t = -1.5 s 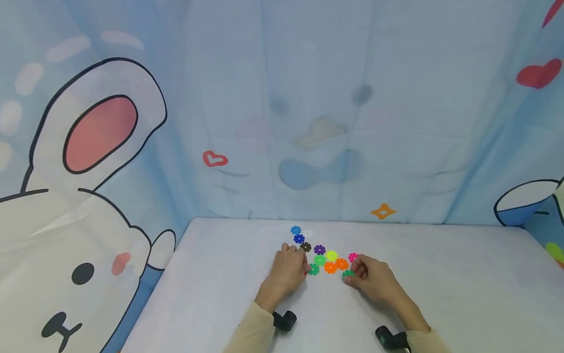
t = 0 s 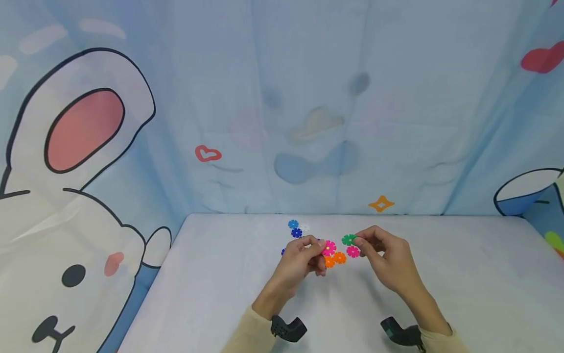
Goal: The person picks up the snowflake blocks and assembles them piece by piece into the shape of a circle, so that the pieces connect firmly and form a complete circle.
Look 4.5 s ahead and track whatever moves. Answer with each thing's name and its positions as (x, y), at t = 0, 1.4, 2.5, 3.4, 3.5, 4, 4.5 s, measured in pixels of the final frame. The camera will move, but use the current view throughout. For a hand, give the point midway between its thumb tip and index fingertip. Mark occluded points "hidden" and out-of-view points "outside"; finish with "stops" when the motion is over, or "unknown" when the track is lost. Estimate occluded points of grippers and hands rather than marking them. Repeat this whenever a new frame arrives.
green snowflake block: (349, 240) (347, 245) (332, 241) (325, 235) (325, 236) (327, 235) (332, 239)
orange snowflake block: (329, 261) (329, 261) (329, 261) (333, 266) (334, 267) (339, 252) (349, 233)
right hand: (368, 239) (367, 243) (354, 238) (342, 263) (344, 265) (352, 250) (365, 229)

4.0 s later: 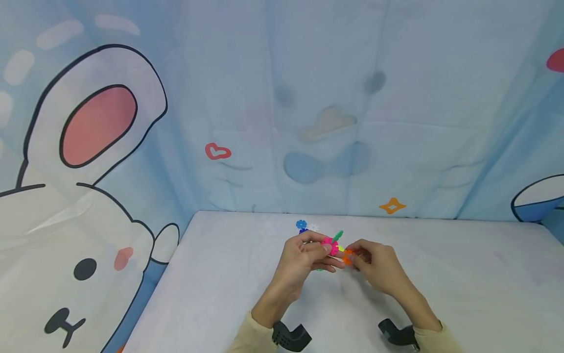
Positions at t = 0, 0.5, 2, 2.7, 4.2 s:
pink snowflake block: (330, 246) (334, 249) (342, 259) (334, 274) (319, 263)
green snowflake block: (337, 236) (342, 241) (351, 252) (338, 262) (316, 250)
orange snowflake block: (348, 254) (359, 235) (362, 244) (342, 248) (316, 236)
green snowflake block: (319, 270) (319, 270) hidden hidden (333, 262)
left hand: (345, 242) (349, 243) (357, 252) (355, 249) (329, 238)
right hand: (361, 253) (375, 231) (380, 242) (362, 241) (347, 260)

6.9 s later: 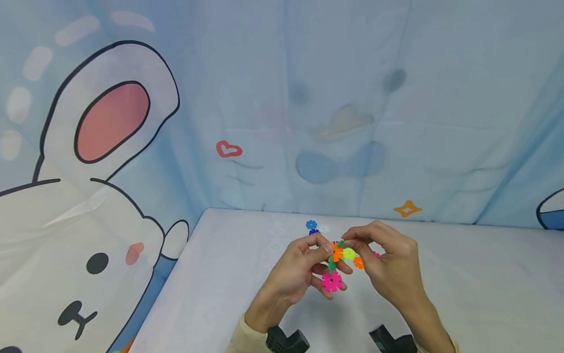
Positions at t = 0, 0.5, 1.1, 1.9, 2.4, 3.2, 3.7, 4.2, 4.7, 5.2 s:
pink snowflake block: (331, 280) (331, 281) (302, 253) (319, 262) (322, 262) (345, 274) (345, 280) (340, 278) (336, 276) (340, 281)
green snowflake block: (331, 265) (331, 266) (298, 241) (314, 250) (317, 252) (339, 262) (339, 268) stops
orange snowflake block: (337, 251) (337, 254) (300, 230) (313, 237) (315, 240) (335, 248) (338, 255) (339, 258) stops
green snowflake block: (341, 243) (338, 245) (302, 218) (313, 224) (318, 227) (336, 236) (341, 241) (342, 245) (341, 245) (338, 249)
dark blue snowflake block: hidden hidden hidden (319, 272) (336, 253) (351, 223) (349, 227) (350, 229) (348, 233) (343, 235)
left hand: (347, 250) (347, 248) (311, 227) (322, 233) (325, 233) (345, 241) (350, 246) stops
right hand: (360, 239) (356, 238) (334, 246) (330, 268) (347, 255) (366, 217) (366, 221) (366, 224) (366, 228) (362, 234)

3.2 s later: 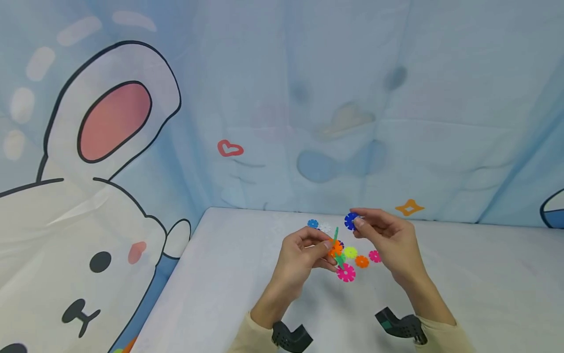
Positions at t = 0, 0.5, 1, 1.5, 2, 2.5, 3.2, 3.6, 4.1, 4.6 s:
pink snowflake block: (346, 273) (346, 279) (341, 276) (337, 275) (341, 279) (332, 283) (330, 284) (331, 290) (338, 282) (338, 248)
green snowflake block: (340, 261) (340, 266) (338, 266) (337, 266) (338, 270) (329, 274) (327, 275) (329, 279) (330, 270) (325, 241)
orange snowflake block: (336, 247) (339, 254) (340, 257) (339, 256) (338, 259) (329, 262) (326, 263) (327, 266) (326, 260) (313, 237)
green snowflake block: (337, 234) (341, 240) (343, 244) (341, 244) (339, 248) (335, 250) (327, 252) (328, 255) (327, 248) (306, 226)
dark blue snowflake block: (352, 222) (350, 225) (350, 228) (349, 231) (344, 234) (337, 238) (331, 238) (331, 241) (329, 236) (301, 214)
left hand: (346, 240) (350, 245) (351, 247) (350, 247) (350, 249) (340, 251) (336, 254) (336, 259) (337, 249) (323, 229)
right hand: (367, 216) (367, 220) (367, 222) (367, 227) (363, 233) (355, 236) (349, 238) (349, 241) (348, 231) (349, 240)

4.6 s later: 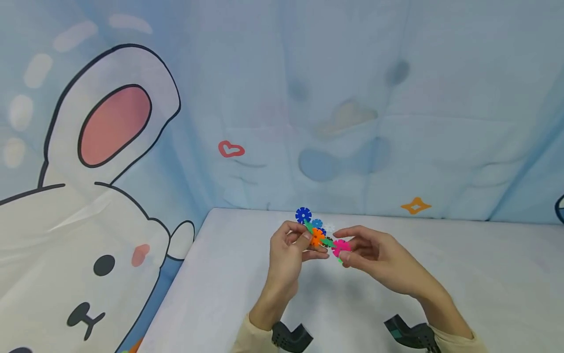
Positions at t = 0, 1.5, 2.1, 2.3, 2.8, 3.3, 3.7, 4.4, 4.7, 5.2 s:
pink snowflake block: (342, 249) (346, 248) (350, 259) (351, 261) (352, 264) (359, 274) (366, 291) (365, 313) stops
green snowflake block: (328, 242) (333, 248) (337, 255) (338, 257) (339, 260) (346, 269) (352, 283) (352, 299) stops
orange snowflake block: (316, 237) (320, 245) (324, 252) (325, 253) (326, 255) (332, 261) (339, 273) (339, 286) stops
green snowflake block: (308, 227) (313, 235) (317, 239) (318, 239) (319, 241) (328, 247) (336, 257) (339, 269) stops
dark blue snowflake block: (303, 215) (307, 225) (314, 228) (315, 228) (316, 230) (325, 235) (337, 245) (342, 252) stops
light green snowflake block: (341, 261) (341, 261) hidden hidden hidden (347, 251) (352, 234) (350, 245) stops
left hand: (326, 230) (326, 225) (331, 229) (332, 229) (334, 231) (340, 237) (349, 242) (356, 253) stops
right hand: (353, 241) (363, 238) (346, 261) (347, 265) (351, 263) (360, 250) (367, 231) (365, 242) stops

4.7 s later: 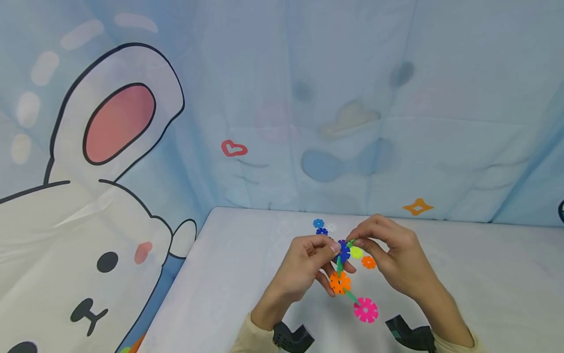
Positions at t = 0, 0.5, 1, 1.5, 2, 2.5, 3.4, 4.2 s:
pink snowflake block: (366, 310) (368, 311) (378, 310) (383, 313) (376, 302) (371, 284) (372, 294) (375, 307)
green snowflake block: (352, 297) (354, 297) (361, 296) (366, 300) (361, 289) (356, 275) (359, 285) (365, 299)
orange snowflake block: (340, 282) (342, 284) (347, 285) (351, 289) (347, 279) (343, 268) (346, 274) (352, 286)
green snowflake block: (339, 266) (341, 267) (345, 268) (348, 272) (343, 263) (337, 253) (342, 260) (351, 273)
light green snowflake block: (351, 243) (353, 243) (353, 245) (354, 249) (347, 239) (337, 231) (345, 238) (359, 248)
orange snowflake block: (369, 262) (369, 262) (369, 262) (369, 262) (369, 262) (369, 260) (359, 236) (370, 236)
left hand: (358, 251) (359, 250) (363, 250) (365, 251) (357, 246) (348, 241) (356, 245) (365, 256)
right hand: (367, 240) (370, 239) (370, 241) (370, 242) (370, 225) (376, 261) (375, 232) (389, 230)

